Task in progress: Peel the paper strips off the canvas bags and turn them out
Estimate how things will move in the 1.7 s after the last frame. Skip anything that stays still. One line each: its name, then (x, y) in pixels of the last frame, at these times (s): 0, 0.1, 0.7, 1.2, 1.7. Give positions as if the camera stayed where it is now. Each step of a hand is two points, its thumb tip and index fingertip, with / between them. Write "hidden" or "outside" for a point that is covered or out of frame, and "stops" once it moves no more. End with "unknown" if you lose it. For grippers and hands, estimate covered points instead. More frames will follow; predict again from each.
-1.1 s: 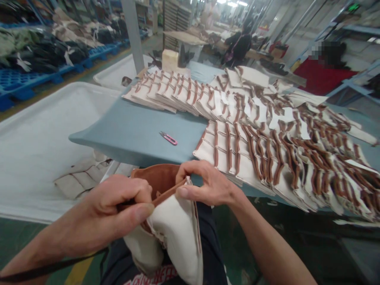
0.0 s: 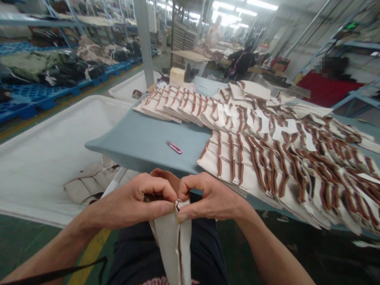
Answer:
cream canvas bag with brown trim: (173, 234) (174, 234) (178, 236) (178, 239) (182, 244)
left hand: (172, 203)/(170, 215) (172, 204)/(169, 216) (166, 199)/(169, 212) (172, 192)/(164, 209) (181, 207)/(168, 219)
right hand: (168, 228)/(185, 207) (171, 225)/(185, 206) (180, 202)/(177, 202) (174, 198)/(186, 204) (168, 211)/(191, 209)

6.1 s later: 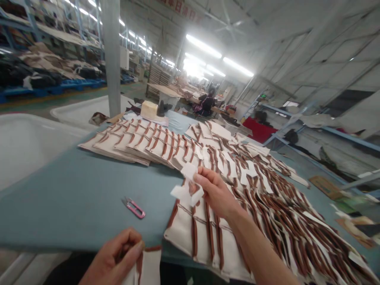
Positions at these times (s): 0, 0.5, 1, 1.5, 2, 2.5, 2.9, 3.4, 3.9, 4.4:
white paper strip: (187, 186) outside outside outside outside outside outside outside outside outside
right hand: (193, 173)/(193, 182) outside outside outside outside outside outside outside outside outside

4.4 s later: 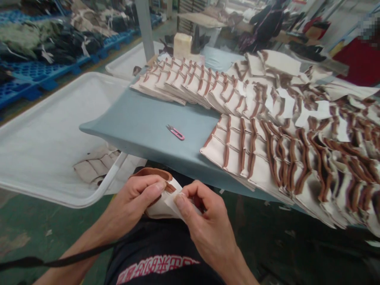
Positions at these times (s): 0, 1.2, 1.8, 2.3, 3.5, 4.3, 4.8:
cream canvas bag with brown trim: (158, 198) (157, 204) (156, 193) (155, 189) (164, 232) (175, 218) (164, 229)
white paper strip: (173, 202) (168, 196) (169, 200) (175, 216) (172, 234) (181, 247) (172, 253)
left hand: (167, 184)/(162, 206) (162, 191)/(164, 205) (160, 198)/(167, 208) (163, 199)/(170, 207) (156, 198)/(166, 202) (160, 202)/(174, 202) (160, 211)/(144, 218)
right hand: (177, 194)/(180, 207) (169, 190)/(175, 198) (169, 192)/(176, 203) (174, 193)/(178, 206) (171, 205)/(184, 211) (183, 207)/(183, 215) (175, 213)/(175, 224)

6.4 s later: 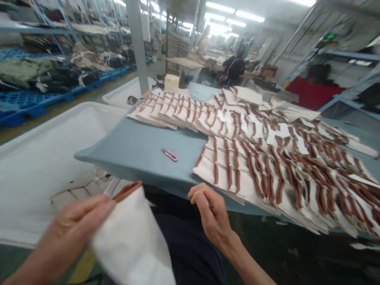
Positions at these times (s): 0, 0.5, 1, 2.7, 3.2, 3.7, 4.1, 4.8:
cream canvas bag with brown trim: (106, 202) (92, 192) stops
cream canvas bag with brown trim: (205, 163) (205, 163) (205, 163) (185, 168) (188, 185) (194, 221) (189, 222) (189, 237)
right hand: (198, 193)/(194, 209) (193, 186)/(193, 206) (203, 174)/(205, 183) (217, 173)/(219, 173) unknown

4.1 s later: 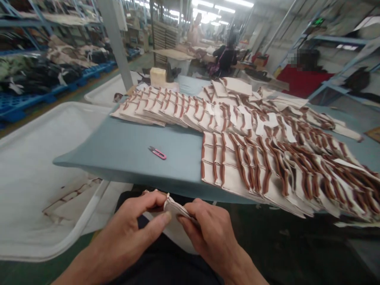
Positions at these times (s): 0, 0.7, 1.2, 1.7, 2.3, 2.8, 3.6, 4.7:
cream canvas bag with brown trim: (175, 222) (174, 238) (174, 240) (176, 239) (177, 238) (174, 237) (174, 232) (176, 234)
left hand: (166, 212)/(170, 215) (168, 224)/(162, 239) (169, 227)/(167, 241) (167, 223)/(170, 235) (167, 221)/(170, 239) (163, 219)/(158, 229) (170, 210)/(164, 225) (171, 208)/(169, 220)
right hand: (181, 213)/(182, 222) (168, 230)/(176, 226) (167, 227)/(178, 228) (170, 219)/(174, 228) (180, 217)/(176, 226) (178, 211)/(179, 215) (173, 205)/(176, 209) (178, 212)/(180, 214)

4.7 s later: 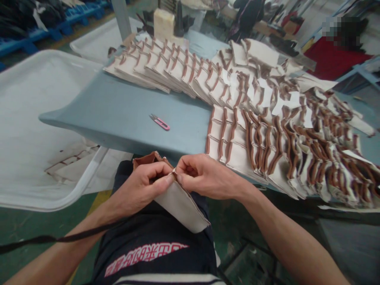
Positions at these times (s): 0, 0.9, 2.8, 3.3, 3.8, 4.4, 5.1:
cream canvas bag with brown trim: (176, 201) (178, 204) hidden hidden (163, 153) (165, 197) (156, 203)
white paper strip: (229, 78) (229, 78) (225, 65) (220, 64) (197, 67) (181, 164) (161, 161)
right hand: (181, 181)/(183, 184) (177, 181)/(183, 183) (223, 70)/(226, 71) (218, 68)/(222, 69) (209, 79)/(217, 99) (200, 171)/(202, 183) (157, 162)/(156, 172)

